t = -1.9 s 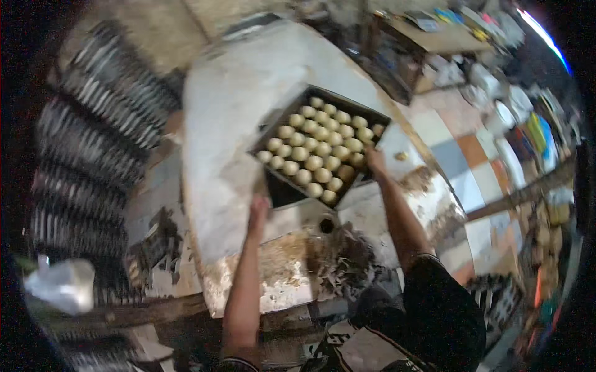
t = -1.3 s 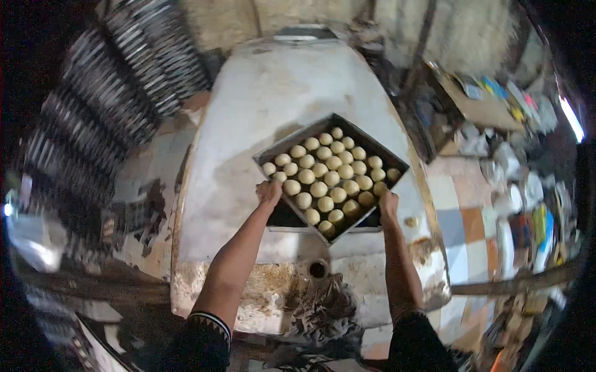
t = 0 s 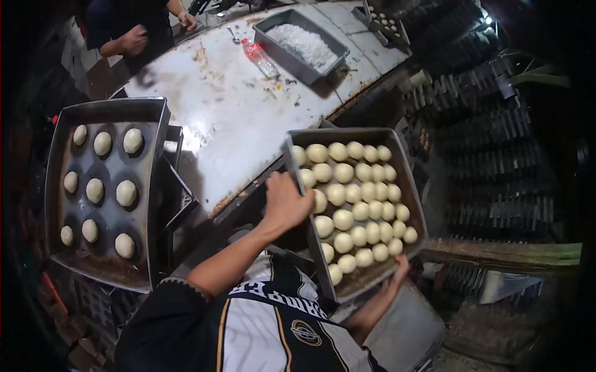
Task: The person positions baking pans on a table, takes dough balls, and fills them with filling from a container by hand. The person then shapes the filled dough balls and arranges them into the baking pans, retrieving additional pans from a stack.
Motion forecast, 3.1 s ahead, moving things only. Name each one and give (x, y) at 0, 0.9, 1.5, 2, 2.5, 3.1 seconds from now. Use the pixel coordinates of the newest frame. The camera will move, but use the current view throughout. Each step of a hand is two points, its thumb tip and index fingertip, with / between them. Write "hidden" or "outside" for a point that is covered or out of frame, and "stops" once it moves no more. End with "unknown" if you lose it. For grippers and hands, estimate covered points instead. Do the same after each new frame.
metal tray full of dough balls: (357, 212) (266, 122) (261, 117) (262, 109) stops
left hand: (308, 192)/(290, 180) (233, 176)/(220, 181) (233, 166)/(222, 174) (233, 153)/(222, 162) (252, 157)/(225, 166) (249, 151)/(220, 160)
right hand: (399, 258)/(393, 251) (320, 122)/(323, 129) (317, 112)/(316, 117) (320, 102)/(321, 108) (329, 116)/(331, 116) (322, 112)/(309, 113)

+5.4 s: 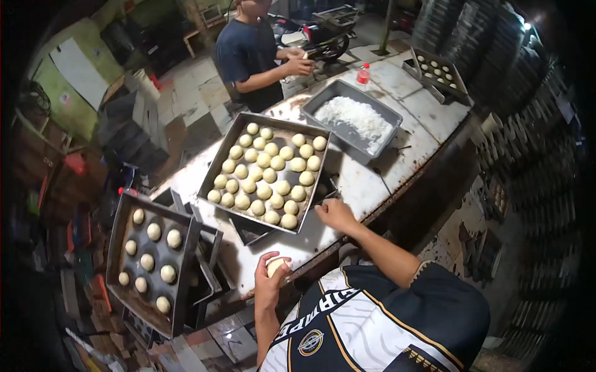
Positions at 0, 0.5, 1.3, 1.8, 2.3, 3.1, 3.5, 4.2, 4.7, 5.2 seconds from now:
pale dough ball: (277, 268) (302, 220) (315, 230) (309, 235) (313, 191) (273, 227) (264, 264) (291, 244) (363, 206) (353, 203)
metal spoon: hidden (330, 128) (383, 182) stops
left hand: (285, 264)/(281, 257) (311, 211)/(305, 207) (317, 218)/(313, 218) (310, 225)/(307, 223) (324, 181)/(316, 181) (287, 240)/(269, 215) (255, 266)/(263, 251) (300, 243)/(299, 231) (308, 207)/(306, 202) (303, 200)/(296, 194)
right hand: (319, 208)/(325, 212) (349, 134)/(350, 135) (331, 129)/(330, 129) (334, 135)/(332, 137) (331, 128)/(329, 125) (286, 240)/(274, 229) (272, 264)/(275, 254) (299, 234)/(295, 224) (357, 204)/(359, 196) (354, 204)/(354, 199)

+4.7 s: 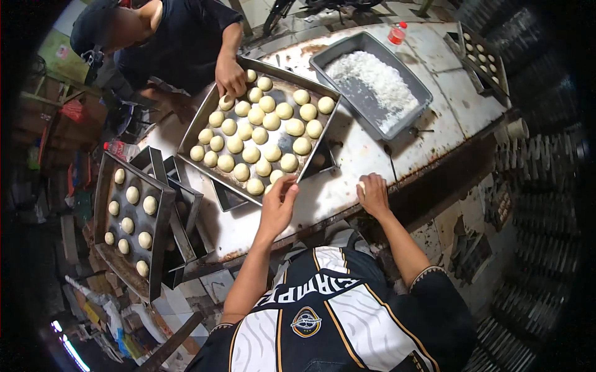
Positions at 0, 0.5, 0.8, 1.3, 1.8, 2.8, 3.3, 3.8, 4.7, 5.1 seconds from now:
pale dough ball: (362, 187) (352, 177) (365, 171) (293, 224) (240, 229) stops
pale dough ball: hidden (290, 168) (285, 169) (240, 254) (227, 269) (288, 198) (283, 225) (297, 223) (219, 318) (208, 334)
left hand: (295, 186)/(295, 177) (295, 167)/(289, 158) (291, 168)/(282, 163) (253, 257)/(244, 246) (234, 267)/(231, 260) (292, 196)/(290, 187) (286, 219)/(281, 213) (304, 217)/(298, 210) (220, 315)/(215, 311) (206, 333)/(206, 331)
right hand: (357, 183)/(360, 175) (354, 180)/(355, 173) (363, 176)/(365, 172) (289, 222)/(288, 216) (261, 240)/(243, 225) (351, 103)/(346, 97) (344, 94)/(341, 82) (351, 87)/(343, 75) (183, 301)/(167, 301) (172, 324)/(157, 324)

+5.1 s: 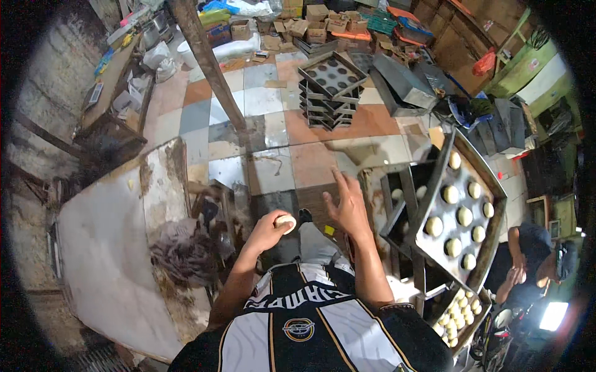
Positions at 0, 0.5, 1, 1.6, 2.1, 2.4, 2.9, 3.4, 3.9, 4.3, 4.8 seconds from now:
pale dough ball: (285, 223) (246, 168) (236, 116) (236, 104) (233, 112) (230, 115) (237, 125) (236, 149) (227, 166) (233, 178) (267, 175)
square baking pan with dark round marks: (333, 74) (333, 74) (333, 74) (333, 74) (333, 74) (333, 74) (333, 74) (333, 74) (300, 133) (300, 119) (364, 104)
left hand: (291, 225)/(288, 218) (250, 164)/(249, 165) (239, 113)/(241, 112) (238, 100)/(241, 101) (235, 107)/(237, 108) (232, 109)/(235, 112) (240, 120)/(242, 123) (239, 145)/(240, 148) (230, 162)/(231, 165) (235, 175)/(235, 176) (298, 171)/(298, 172)
right hand: (330, 196)/(336, 169) (355, 171)/(366, 157) (362, 170)/(371, 159) (357, 172)/(368, 164) (357, 179)/(369, 171) (360, 178)/(371, 169) (360, 180)/(371, 172) (361, 184)/(372, 174) (309, 164)/(319, 169) (308, 144)/(317, 145) (365, 201)/(396, 184)

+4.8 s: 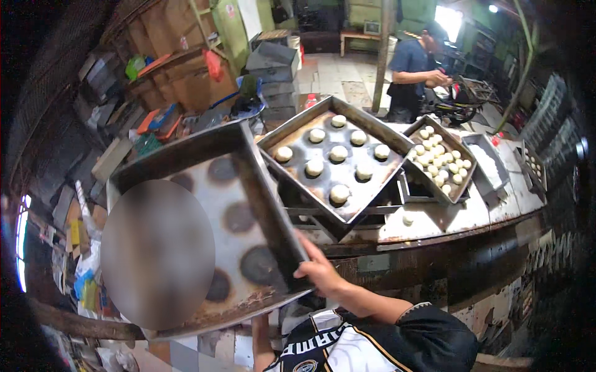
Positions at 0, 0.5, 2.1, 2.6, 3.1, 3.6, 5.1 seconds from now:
pale dough ball: (408, 219) hidden (433, 173) (378, 173) stops
pale dough ball: (259, 324) (264, 293) hidden hidden hidden (358, 289) (407, 262)
square baking pan with dark round marks: (212, 228) (328, 150) (346, 145) stops
left hand: (261, 299)/(262, 298) (263, 289)/(263, 287) (310, 313)/(311, 315) (321, 299)/(317, 299) (326, 288)/(328, 291) (354, 282)/(358, 283) (408, 258)/(405, 256)
right hand: (296, 270)/(289, 232) (397, 192)/(393, 179) (430, 183)/(432, 161) (445, 176)/(443, 169) (437, 222)/(436, 217) (488, 178)/(488, 174) (465, 175)/(463, 174)

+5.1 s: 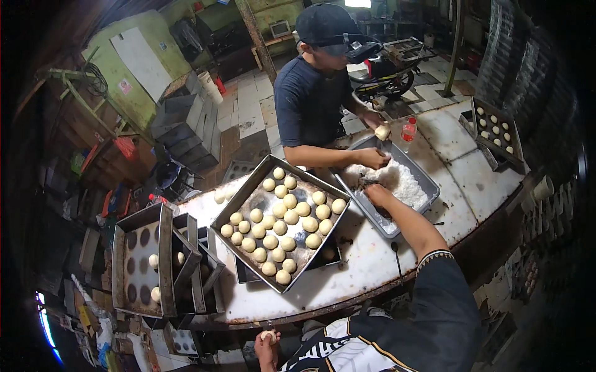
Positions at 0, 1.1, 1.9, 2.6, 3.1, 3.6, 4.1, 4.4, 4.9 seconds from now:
pale dough ball: (268, 337) (329, 257) (273, 274) (209, 310) (214, 309) (222, 306) (224, 307) (223, 311) (237, 307)
left hand: (267, 334)/(267, 330) (333, 259)/(330, 254) (286, 286)/(274, 258) (210, 327)/(215, 300) (213, 322)/(224, 305) (220, 316)/(232, 294) (220, 319)/(236, 300) (223, 319)/(237, 300) (236, 313)/(239, 295)
right hand: (370, 197)/(368, 196) (345, 218)/(346, 212) (286, 288)/(274, 278) (215, 320)/(213, 294) (224, 319)/(217, 308) (222, 318)/(230, 293) (233, 319)/(227, 308) (225, 318)/(235, 297) (236, 312)/(248, 295)

